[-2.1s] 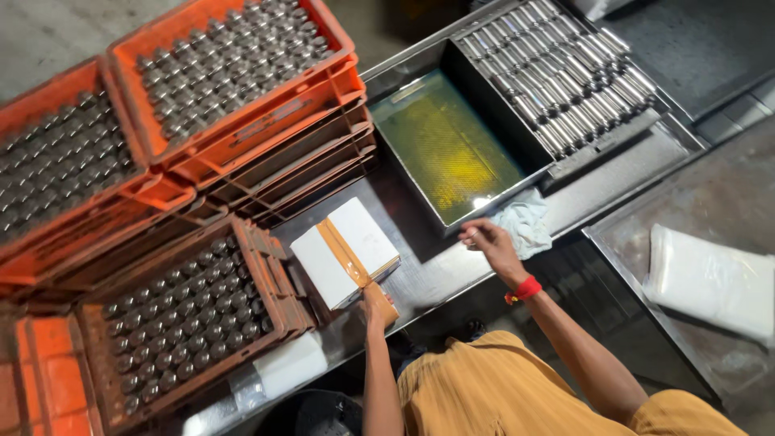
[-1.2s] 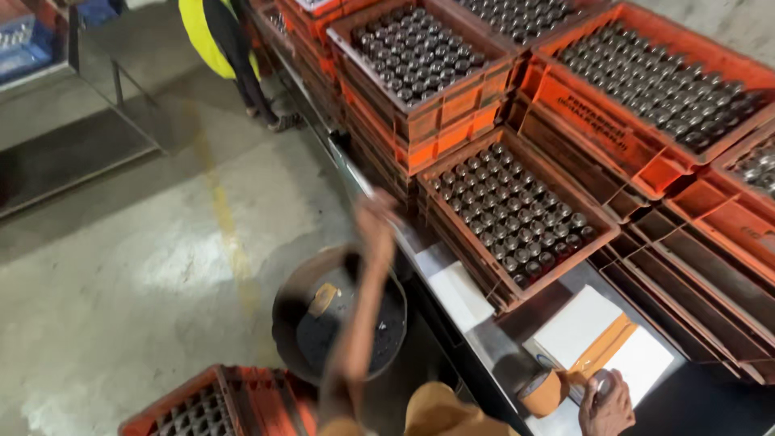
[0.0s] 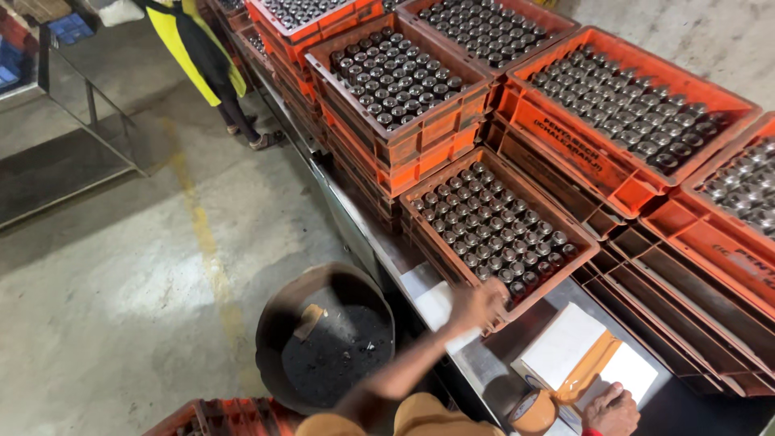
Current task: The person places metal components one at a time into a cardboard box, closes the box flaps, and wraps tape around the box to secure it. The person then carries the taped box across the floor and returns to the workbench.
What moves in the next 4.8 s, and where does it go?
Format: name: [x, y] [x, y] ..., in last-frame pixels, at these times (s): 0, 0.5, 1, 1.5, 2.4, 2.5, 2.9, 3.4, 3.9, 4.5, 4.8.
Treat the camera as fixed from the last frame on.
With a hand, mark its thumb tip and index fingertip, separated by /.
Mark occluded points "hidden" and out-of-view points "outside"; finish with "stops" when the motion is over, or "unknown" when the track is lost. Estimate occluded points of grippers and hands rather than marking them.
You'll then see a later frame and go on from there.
left hand: [501, 294]/[499, 295] [523, 435]/[512, 402] outside/[511, 394] outside/[506, 392] [469, 399]/[462, 381] [454, 406]/[443, 390] [433, 431]/[427, 418] [434, 432]/[427, 420] outside/[429, 426] outside/[427, 429] outside/[427, 433]
right hand: [616, 370]/[612, 377] [569, 407]/[598, 391] [564, 414]/[596, 390] [561, 415]/[596, 389] outside/[621, 421] outside/[642, 435] [563, 415]/[600, 395] [562, 415]/[605, 396] [560, 417]/[606, 398] [558, 419]/[606, 399] outside/[605, 411]

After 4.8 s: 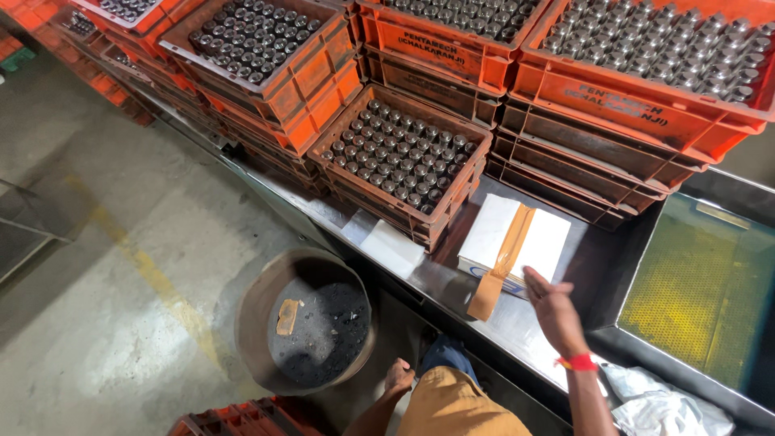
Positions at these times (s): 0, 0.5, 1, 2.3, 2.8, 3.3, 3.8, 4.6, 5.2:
right hand: [567, 288]/[539, 273] [522, 294]/[538, 271] [505, 301]/[534, 272] [504, 304]/[535, 272] [503, 308]/[535, 275] [503, 310]/[534, 276] [518, 300]/[533, 266] [510, 294]/[534, 265] [506, 323]/[525, 300]

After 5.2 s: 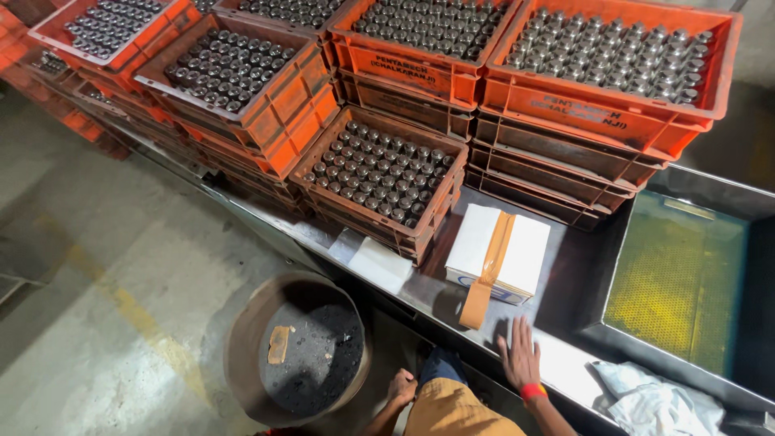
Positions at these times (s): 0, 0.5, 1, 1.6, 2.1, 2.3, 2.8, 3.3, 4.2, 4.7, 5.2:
left hand: [421, 373]/[415, 369] [425, 378]/[421, 374] [425, 379]/[421, 376] [426, 381]/[421, 377] [426, 381]/[422, 377] [425, 381]/[422, 378] [425, 379]/[422, 376] [434, 351]/[435, 354] [417, 381]/[418, 382] [423, 383]/[426, 384] [422, 384]/[424, 385]
right hand: [497, 330]/[514, 305] [502, 338]/[503, 332] [502, 340]/[503, 334] [502, 339]/[503, 335] [503, 340]/[504, 335] [503, 339]/[504, 335] [503, 339]/[503, 334] [503, 339]/[503, 334] [503, 340]/[503, 334] [507, 347]/[507, 342] [507, 348]/[506, 342]

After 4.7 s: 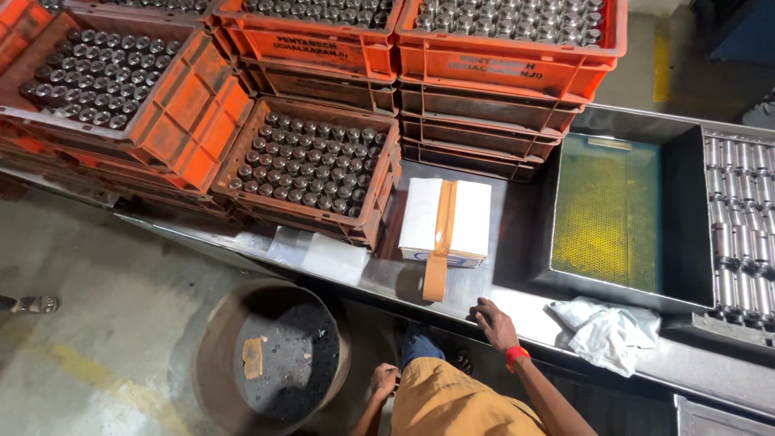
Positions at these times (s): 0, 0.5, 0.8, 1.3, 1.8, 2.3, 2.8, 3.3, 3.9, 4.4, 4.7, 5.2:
small metal cutting blade: hidden hidden hidden hidden hidden hidden hidden hidden [468, 278] [458, 265] [450, 267] hidden
left hand: [400, 361]/[403, 360] [400, 362]/[402, 362] [400, 361]/[402, 362] [401, 362]/[402, 363] [338, 358]/[337, 356] [219, 353]/[193, 372] [323, 321]/[332, 321] [450, 307]/[453, 325] [447, 266]/[432, 271] [452, 262]/[435, 264] [440, 253]/[421, 254] [439, 260]/[433, 261]
right hand: [471, 308]/[470, 303] [471, 308]/[469, 303] [471, 308]/[469, 304] [473, 309]/[470, 304] [474, 309]/[470, 305] [474, 310]/[470, 307] [460, 316]/[458, 298] [456, 312]/[449, 299] [459, 276]/[458, 264] [455, 261]/[456, 257] [447, 263]/[448, 257] [438, 265]/[432, 257]

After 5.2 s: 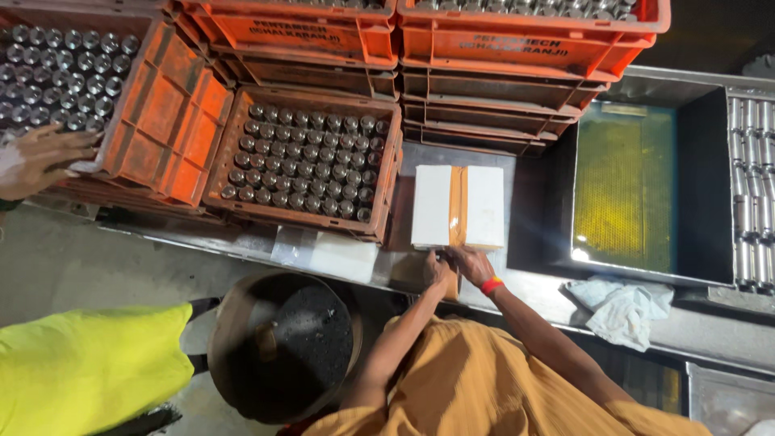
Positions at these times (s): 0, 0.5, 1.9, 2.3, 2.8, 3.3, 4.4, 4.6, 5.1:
roll of brown packing tape: [448, 280] [446, 283] [417, 296] [417, 294] [420, 284] [429, 274] [437, 289] stops
small metal cutting blade: hidden hidden hidden hidden [458, 255] [464, 246] hidden hidden [436, 278]
left hand: [448, 243]/[441, 242] [444, 245]/[440, 244] [416, 268]/[413, 268] [415, 267]/[415, 271] [420, 262]/[420, 264] [433, 260]/[431, 253] [448, 281]/[443, 257] stops
right hand: [449, 250]/[442, 242] [451, 253]/[444, 247] [452, 262]/[445, 253] [450, 260]/[441, 243] [455, 252]/[452, 254] [464, 248]/[459, 242] [448, 271]/[454, 268] [459, 278]/[456, 271] [456, 278]/[456, 273]

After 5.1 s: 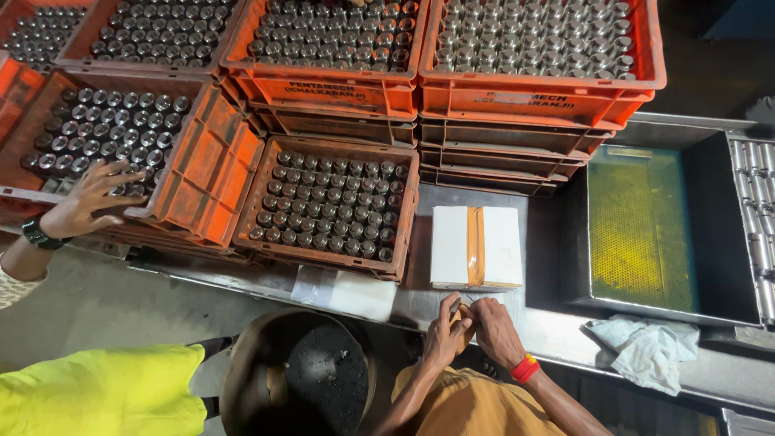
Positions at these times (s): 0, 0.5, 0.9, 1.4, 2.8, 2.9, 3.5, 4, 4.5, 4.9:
white cardboard box: [476, 248] [476, 248] [476, 248] [476, 248] [476, 248] [476, 248] [476, 248] [473, 248] [477, 258] [487, 267]
roll of brown packing tape: [460, 328] [453, 325] [453, 327] [451, 324] [429, 305] [428, 305] [421, 308] [429, 312] [429, 312] hidden
small metal cutting blade: [455, 317] [440, 315] [444, 314] [447, 312] hidden hidden hidden hidden hidden hidden
left hand: [469, 318]/[457, 293] [454, 309]/[455, 307] [457, 309]/[454, 298] [459, 310]/[451, 293] [458, 308]/[442, 293] [458, 306]/[443, 291] [444, 284]/[434, 275] [425, 239]/[420, 234] [440, 249]/[436, 243] [450, 259]/[444, 249]
right hand: [474, 317]/[475, 312] [487, 307]/[484, 292] [472, 318]/[470, 318] [471, 316]/[483, 310] [494, 318]/[496, 313] [497, 318]/[499, 315] [526, 281]/[522, 283] [524, 219]/[511, 219] [518, 217]/[501, 217] [529, 229]/[510, 236]

